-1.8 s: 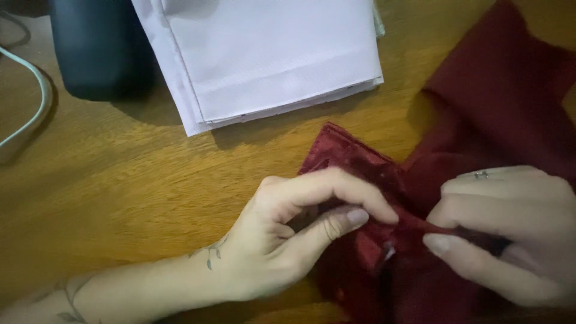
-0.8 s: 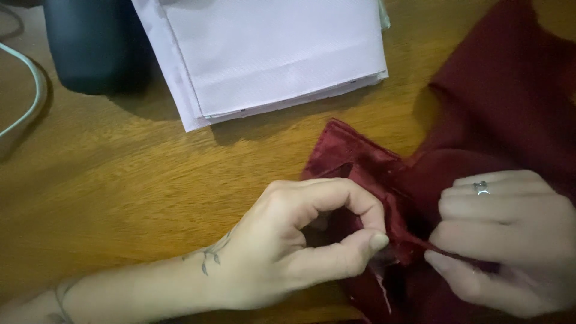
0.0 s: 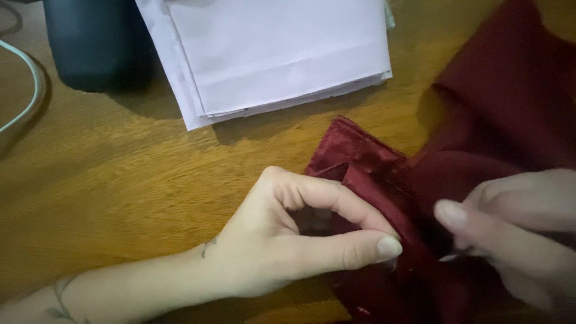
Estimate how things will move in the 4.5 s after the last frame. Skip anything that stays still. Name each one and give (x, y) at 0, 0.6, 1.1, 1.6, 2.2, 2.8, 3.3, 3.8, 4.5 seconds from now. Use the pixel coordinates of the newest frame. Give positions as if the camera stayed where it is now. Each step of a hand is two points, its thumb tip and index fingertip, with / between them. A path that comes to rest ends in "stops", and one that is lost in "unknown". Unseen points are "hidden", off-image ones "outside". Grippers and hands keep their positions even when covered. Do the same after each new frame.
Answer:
green-handled seam ripper: (453, 257) (428, 246) (441, 297) (426, 244) (415, 247) (436, 265) (421, 258) (414, 253) (409, 255)
left hand: (390, 252)/(398, 243) (391, 254)/(399, 243) (392, 250)/(399, 243) (392, 250)/(399, 242) (394, 251)/(401, 243) (389, 237)/(386, 231) (381, 224)/(382, 221) (381, 226)/(382, 222) (382, 229)/(382, 224)
right hand: (463, 253)/(438, 211) (465, 255)/(434, 228) (443, 291)/(429, 272) (460, 270)/(432, 228) (446, 256)/(415, 231) (454, 248)/(432, 243) (460, 282)/(430, 242) (445, 319)/(426, 243) (447, 307)/(417, 241)

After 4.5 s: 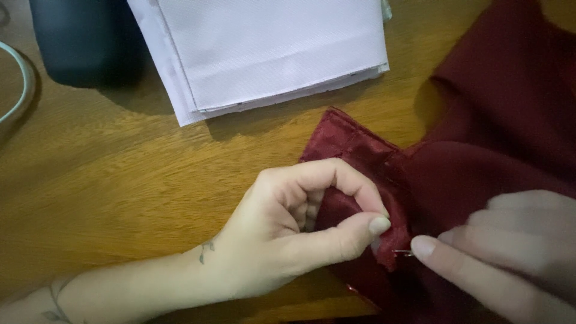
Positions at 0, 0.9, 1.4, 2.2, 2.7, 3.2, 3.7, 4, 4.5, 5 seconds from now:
green-handled seam ripper: (408, 253) (425, 256) (421, 254) (413, 251) (410, 257) (416, 252) (412, 252) (421, 269) (440, 304) (480, 313)
left hand: (380, 227)/(381, 222) (376, 232)/(372, 227) (360, 232)/(386, 257) (389, 255)/(395, 238) (390, 252)/(395, 235) (390, 250)/(397, 236) (388, 252)/(396, 234) (390, 253)/(400, 231) (389, 246)/(401, 228) (389, 246)/(399, 224)
right hand: (446, 306)/(416, 239) (430, 242)/(426, 239) unknown

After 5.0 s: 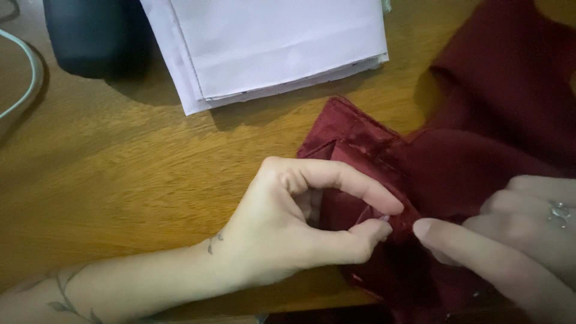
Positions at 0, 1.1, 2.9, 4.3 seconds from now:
burgundy satin garment: (446, 160) (447, 162) (445, 167) (537, 221)
green-handled seam ripper: (475, 293) (458, 294) hidden hidden
left hand: (388, 230)/(397, 209) (386, 230)/(399, 209) (385, 233)/(396, 214) (389, 253)/(388, 235)
right hand: outside/(411, 218) outside/(405, 218) (496, 181)/(505, 198) unknown

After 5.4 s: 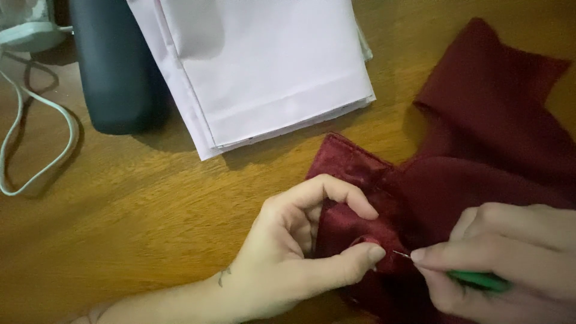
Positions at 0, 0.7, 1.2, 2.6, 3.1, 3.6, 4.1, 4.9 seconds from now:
burgundy satin garment: (439, 186) (434, 184) (434, 185) (427, 184) (426, 184) (427, 185) (430, 184) (431, 186)
green-handled seam ripper: (468, 277) (463, 274) (402, 251) (463, 272) (459, 269) (463, 255) (456, 309) outside
right hand: (423, 251)/(404, 258) (415, 243)/(407, 252) (430, 264)/(409, 252) (425, 247)/(405, 236) (426, 247)/(401, 235) (430, 256)/(411, 220) (423, 283)/(395, 243) (447, 306)/(401, 232)

